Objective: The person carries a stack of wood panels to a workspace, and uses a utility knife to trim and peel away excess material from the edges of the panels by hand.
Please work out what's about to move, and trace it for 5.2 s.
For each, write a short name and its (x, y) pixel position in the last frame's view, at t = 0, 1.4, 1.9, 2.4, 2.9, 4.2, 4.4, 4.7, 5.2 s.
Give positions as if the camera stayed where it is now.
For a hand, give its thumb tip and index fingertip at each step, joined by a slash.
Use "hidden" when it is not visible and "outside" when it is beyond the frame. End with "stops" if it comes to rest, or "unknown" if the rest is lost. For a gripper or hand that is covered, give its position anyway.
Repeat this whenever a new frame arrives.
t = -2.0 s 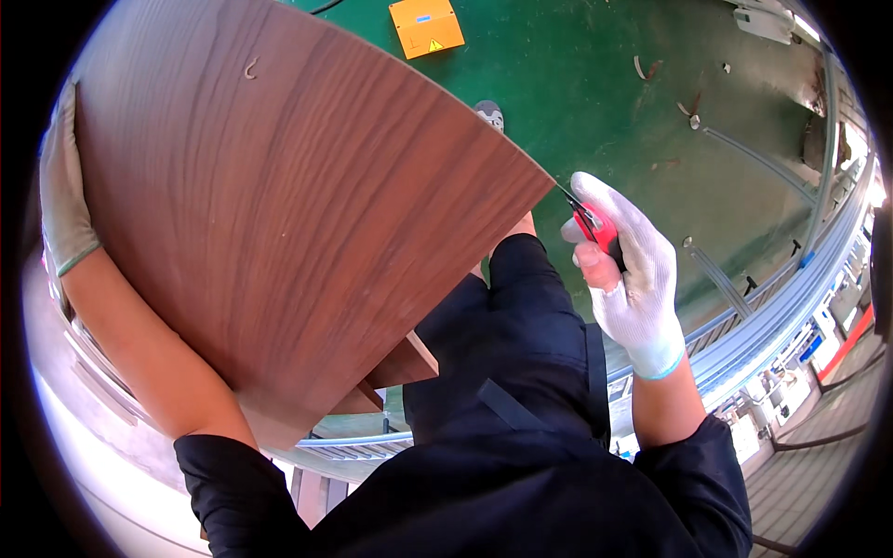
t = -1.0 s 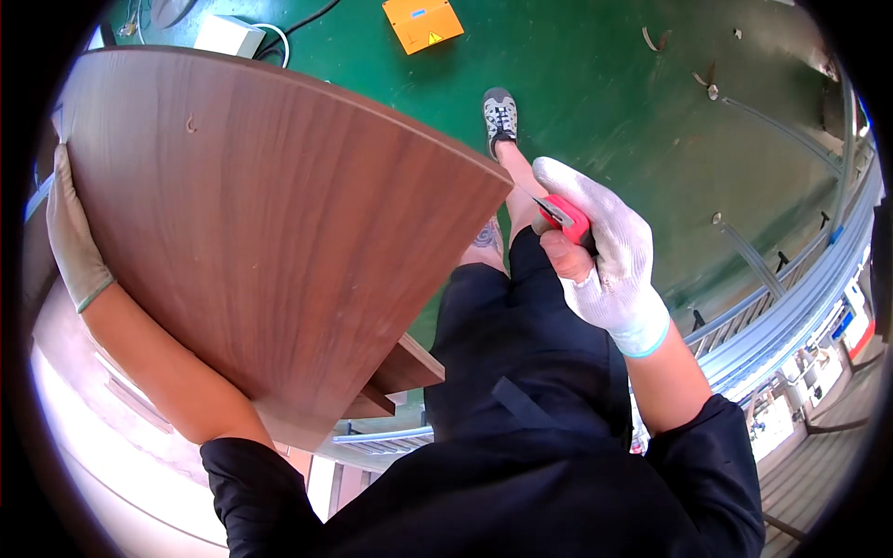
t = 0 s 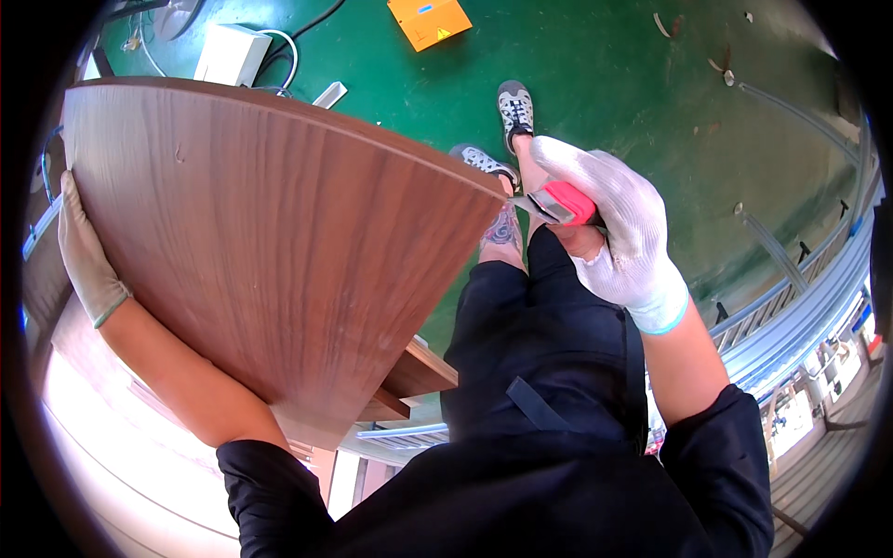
brown wood-grain panel: (262, 234) (247, 250) (252, 254) (258, 243) (268, 238) (267, 224) (257, 219) (212, 242) (189, 250)
red utility knife: (562, 204) (539, 187) (528, 186) (579, 138) (608, 135) hidden hidden hidden hidden
left hand: (68, 175)/(76, 172) (67, 183)/(73, 179) (68, 187)/(74, 182) (72, 181)/(80, 174) (71, 182)/(71, 174) (114, 167)/(126, 172) (127, 160)/(136, 162) (88, 151)/(106, 146) (93, 107)/(107, 110)
right hand: (548, 222)/(537, 147) (538, 185)/(510, 122) (506, 185)/(479, 125) (601, 130)/(560, 88) (641, 147)/(608, 88) unknown

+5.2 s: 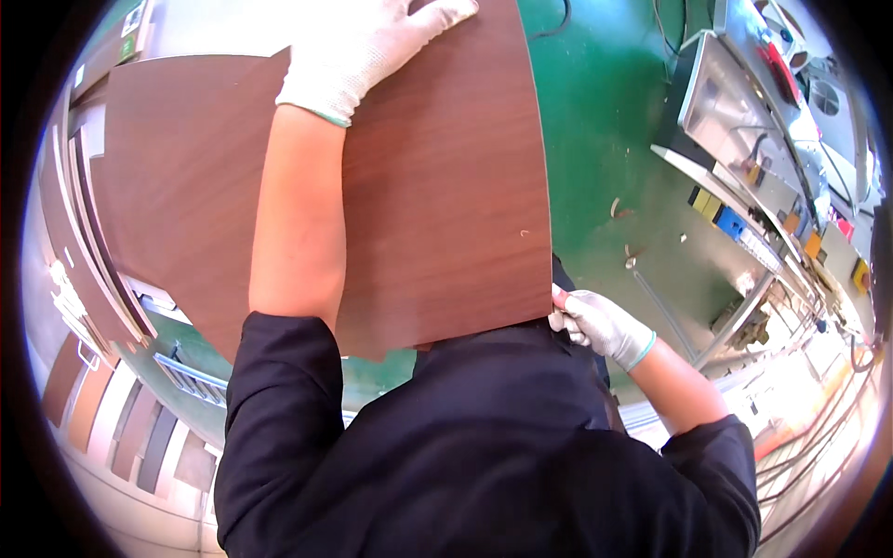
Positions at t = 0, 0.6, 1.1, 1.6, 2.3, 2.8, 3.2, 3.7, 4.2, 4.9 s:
brown wood-grain panel: (398, 181) (436, 177) (435, 190) (429, 205) (466, 206) (425, 208) (393, 213) (433, 210) (439, 220) (392, 209)
brown edge banding strip: (548, 230) (539, 262) (661, 177) (518, 121) (552, 186) (682, 97) hidden (634, 283) hidden hidden
left hand: (473, 13)/outside (481, 35)/(422, 35) (497, 46)/(449, 37) (518, 61)/(466, 42) (510, 64)/(463, 43) (515, 72)/(454, 68) (519, 81)/(460, 77) (519, 49)/(461, 38) (423, 60)/(403, 4) (231, 310)/(217, 315)
right hand: (556, 283)/(561, 326) (558, 299)/(567, 321) (747, 149)/(752, 187) (801, 158)/(747, 136) (585, 173)/(583, 136) (660, 66)/(649, 123) unknown

